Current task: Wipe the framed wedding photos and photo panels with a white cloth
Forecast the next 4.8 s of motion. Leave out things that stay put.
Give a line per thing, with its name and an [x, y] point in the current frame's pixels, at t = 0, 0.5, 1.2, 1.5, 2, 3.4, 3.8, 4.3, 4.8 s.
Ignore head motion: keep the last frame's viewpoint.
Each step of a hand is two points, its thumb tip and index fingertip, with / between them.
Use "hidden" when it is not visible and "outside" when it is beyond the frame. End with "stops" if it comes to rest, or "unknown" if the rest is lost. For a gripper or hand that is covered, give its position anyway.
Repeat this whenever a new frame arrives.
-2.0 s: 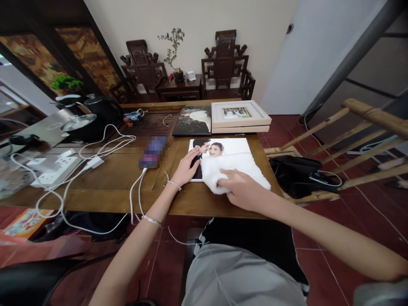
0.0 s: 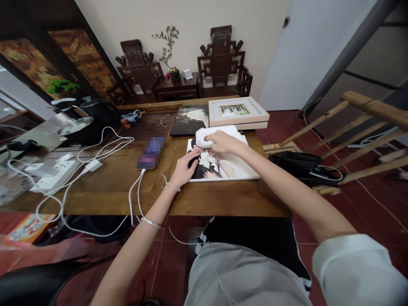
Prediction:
white cloth: [220, 137] [252, 147] [247, 151] [235, 134] [248, 158] [233, 152] [237, 178] [222, 136] [227, 150]
right hand: [214, 146]/[208, 147] [252, 159]/[240, 158] [253, 163]/[233, 162] [238, 137]/[225, 135] [252, 171]/[236, 172] [232, 165]/[220, 165] [242, 198]/[222, 199] [220, 143]/[212, 143] [226, 162]/[214, 162]

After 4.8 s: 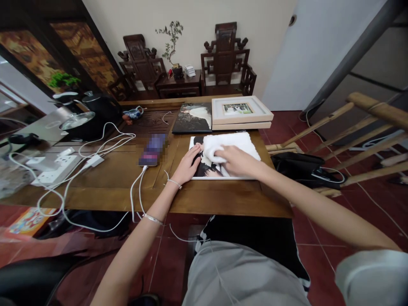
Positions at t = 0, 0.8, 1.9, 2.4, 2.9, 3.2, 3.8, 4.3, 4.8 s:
white cloth: [230, 149] [225, 144] [230, 169] [233, 160] [213, 155] [227, 173] [221, 137] [215, 136] [252, 144]
left hand: [201, 158]/[204, 148] [199, 158]/[204, 148] [199, 158]/[204, 147] [199, 158]/[205, 147] [188, 151]/[196, 137] [197, 154]/[200, 142] [201, 158]/[206, 150] stops
right hand: [228, 161]/[216, 160] [220, 153]/[209, 151] [226, 185]/[211, 183] [232, 174]/[215, 171] [202, 178]/[196, 175] [221, 199]/[214, 198] [216, 147]/[209, 148] [210, 142]/[206, 146] [251, 155]/[242, 155]

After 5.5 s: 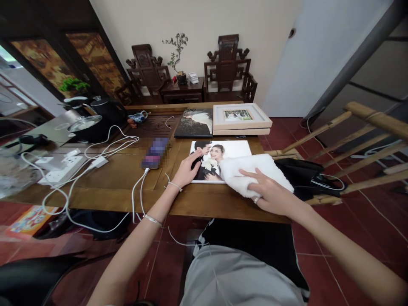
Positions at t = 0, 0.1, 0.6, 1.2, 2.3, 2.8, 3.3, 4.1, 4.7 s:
white cloth: [255, 174] [254, 168] [230, 162] [278, 166] [260, 170] [258, 170] [258, 170] [259, 157] [248, 147]
white wedding photo panel with yellow stand: [223, 161] [223, 161] [215, 156] [251, 137] [219, 162] [221, 163] stops
left hand: [200, 162]/[205, 153] [200, 162]/[204, 152] [183, 146]/[184, 129] [209, 156]/[215, 157] [197, 152]/[198, 155] [208, 168]/[194, 155] [206, 168]/[202, 156] [202, 162]/[202, 153] [202, 160]/[201, 151]
right hand: [258, 194]/[249, 197] [254, 186]/[245, 188] [216, 183]/[214, 183] [269, 144]/[279, 137] [266, 192]/[258, 198] [263, 190]/[258, 199] [263, 190]/[257, 198] [262, 171]/[247, 173] [249, 158]/[234, 157]

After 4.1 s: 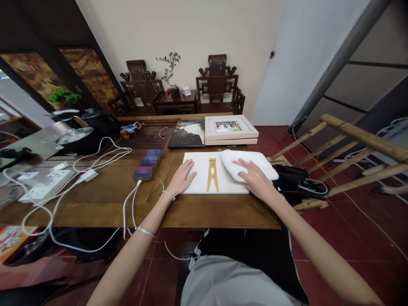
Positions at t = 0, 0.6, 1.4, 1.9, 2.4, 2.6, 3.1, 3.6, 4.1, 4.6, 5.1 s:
white cloth: [248, 166] [238, 157] [237, 153] [249, 186] [236, 161] [232, 154] [245, 196] [225, 154] [223, 186] [218, 153] [220, 182]
right hand: [252, 180]/[238, 182] [240, 168]/[226, 167] [237, 162]/[225, 160] [251, 206]/[234, 206] [234, 173]/[220, 166] [230, 166]/[218, 159] [249, 220]/[232, 218] [224, 164]/[211, 158] [227, 204]/[206, 204] [218, 166]/[202, 162] [218, 199]/[203, 198]

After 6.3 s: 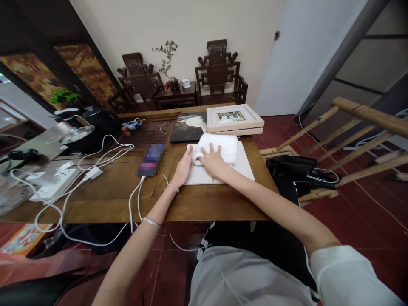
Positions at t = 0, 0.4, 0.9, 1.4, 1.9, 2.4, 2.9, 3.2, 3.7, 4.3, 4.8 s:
white cloth: [216, 149] [215, 176] [204, 144] [229, 142] [250, 172] [242, 147] [249, 160] [255, 180] [234, 146] [230, 176] [221, 146]
left hand: [191, 155]/[191, 145] [188, 155]/[192, 146] [196, 163]/[200, 157] stops
right hand: [205, 161]/[199, 159] [212, 193]/[201, 193] [197, 152]/[192, 153] [226, 141]/[218, 142] [261, 191]/[242, 191] [240, 156]/[230, 156] [249, 173]/[235, 172] [264, 200]/[247, 200] [225, 149]/[217, 149] [227, 195]/[210, 192] [213, 153]/[206, 153]

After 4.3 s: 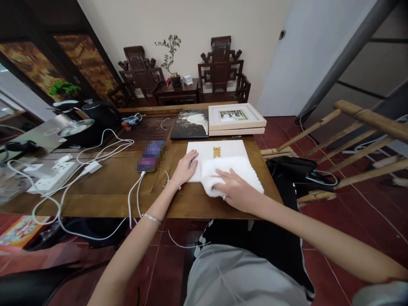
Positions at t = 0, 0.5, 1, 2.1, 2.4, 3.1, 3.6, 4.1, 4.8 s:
white cloth: [230, 175] [223, 145] [227, 184] [225, 171] [219, 147] [225, 152] [201, 141] [247, 149] [241, 143]
right hand: [227, 193]/[210, 190] [214, 151]/[207, 151] [218, 201]/[206, 199] [217, 186]/[207, 185] [211, 156]/[203, 155] [217, 162]/[209, 162] [194, 146]/[191, 148] [249, 159]/[234, 158] [243, 145]/[230, 145]

